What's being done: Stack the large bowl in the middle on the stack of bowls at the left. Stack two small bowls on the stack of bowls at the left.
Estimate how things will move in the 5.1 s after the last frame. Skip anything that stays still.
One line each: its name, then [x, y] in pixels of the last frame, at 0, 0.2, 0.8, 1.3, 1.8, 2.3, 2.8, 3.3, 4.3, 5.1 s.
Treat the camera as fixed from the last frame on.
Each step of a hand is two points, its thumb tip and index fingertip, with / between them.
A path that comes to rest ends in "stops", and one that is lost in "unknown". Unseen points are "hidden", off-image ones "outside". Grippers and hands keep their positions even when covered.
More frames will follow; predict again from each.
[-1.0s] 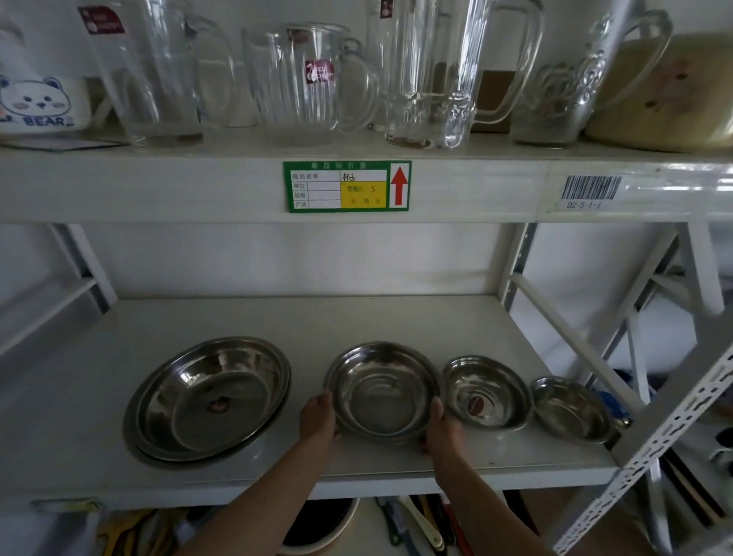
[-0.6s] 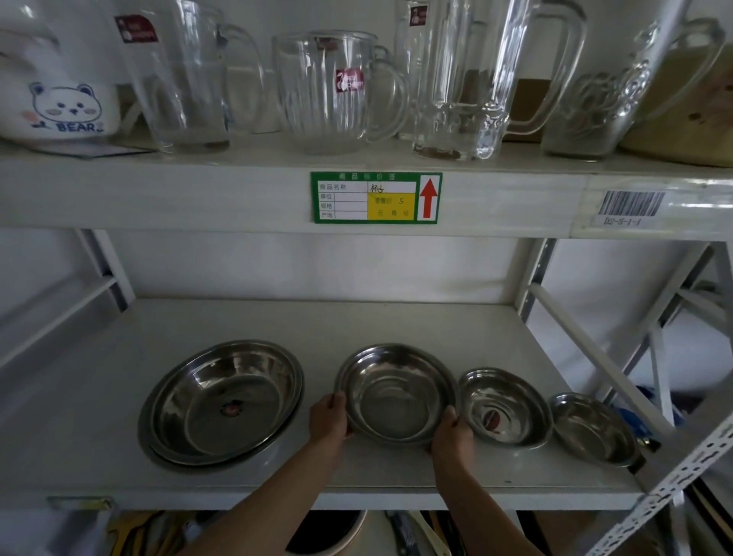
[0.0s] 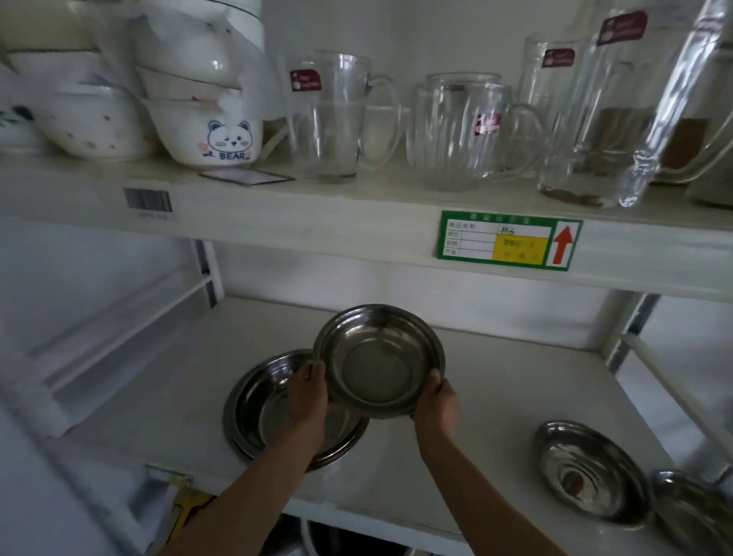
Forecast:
large steel bowl: [379, 359] [335, 356] [298, 390] [297, 402] [298, 405] [300, 407] [348, 411] [378, 422] [385, 425] [385, 425]
stack of wide steel bowls: [292, 409] [292, 409] [292, 409] [292, 409] [292, 409] [300, 410] [348, 416] [378, 426] stops
small steel bowl with red sticker: [591, 473] [591, 473] [591, 473] [591, 473] [591, 473] [591, 473] [591, 473] [591, 473] [591, 473] [576, 467]
left hand: [319, 364]/[332, 365] [277, 370]/[290, 375] [242, 404]/[248, 413] [245, 408]/[233, 409] [248, 413]/[232, 407] [240, 397]/[233, 406] [288, 394]/[284, 403] [319, 400]/[311, 409] [494, 407]/[486, 400] [560, 479]/[546, 475]
right hand: [435, 370]/[419, 385] [395, 364]/[384, 378] [355, 390]/[358, 394] [360, 403]/[361, 397] [362, 396]/[366, 386] [366, 390]/[369, 400] [416, 406]/[413, 416] [449, 416]/[445, 427] [561, 421]/[554, 432] outside

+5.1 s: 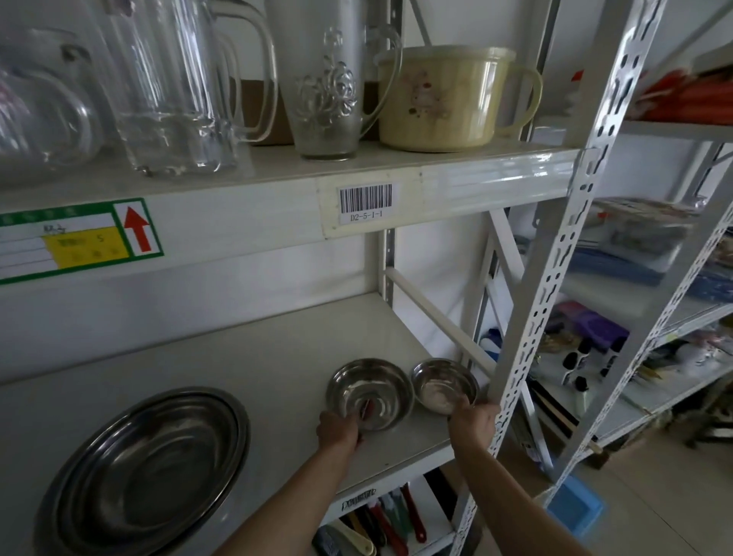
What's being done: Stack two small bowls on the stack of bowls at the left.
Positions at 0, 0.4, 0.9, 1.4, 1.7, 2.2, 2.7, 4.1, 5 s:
small steel bowl with red sticker: [370, 394] [369, 395] [347, 382] [304, 356] [237, 355] [151, 410] [159, 459] [168, 464] [176, 465]
smallest plain steel bowl: [444, 385] [442, 383] [437, 381] [398, 351] [357, 335] [264, 346] [196, 406] [181, 456] [187, 459]
left hand: [355, 414]/[348, 416] [350, 420]/[346, 414] [335, 412]/[338, 405] [287, 379]/[287, 379] [216, 383]/[215, 381] [119, 444]/[119, 434] [105, 479]/[101, 490] [93, 477]/[38, 468] [115, 470]/[40, 484]
right hand: [464, 400]/[488, 408] [455, 405]/[469, 411] [449, 407]/[444, 409] [407, 375]/[401, 378] [376, 353]/[365, 358] [289, 353]/[276, 366] [223, 398]/[212, 413] [197, 415]/[215, 392] [202, 428]/[238, 406]

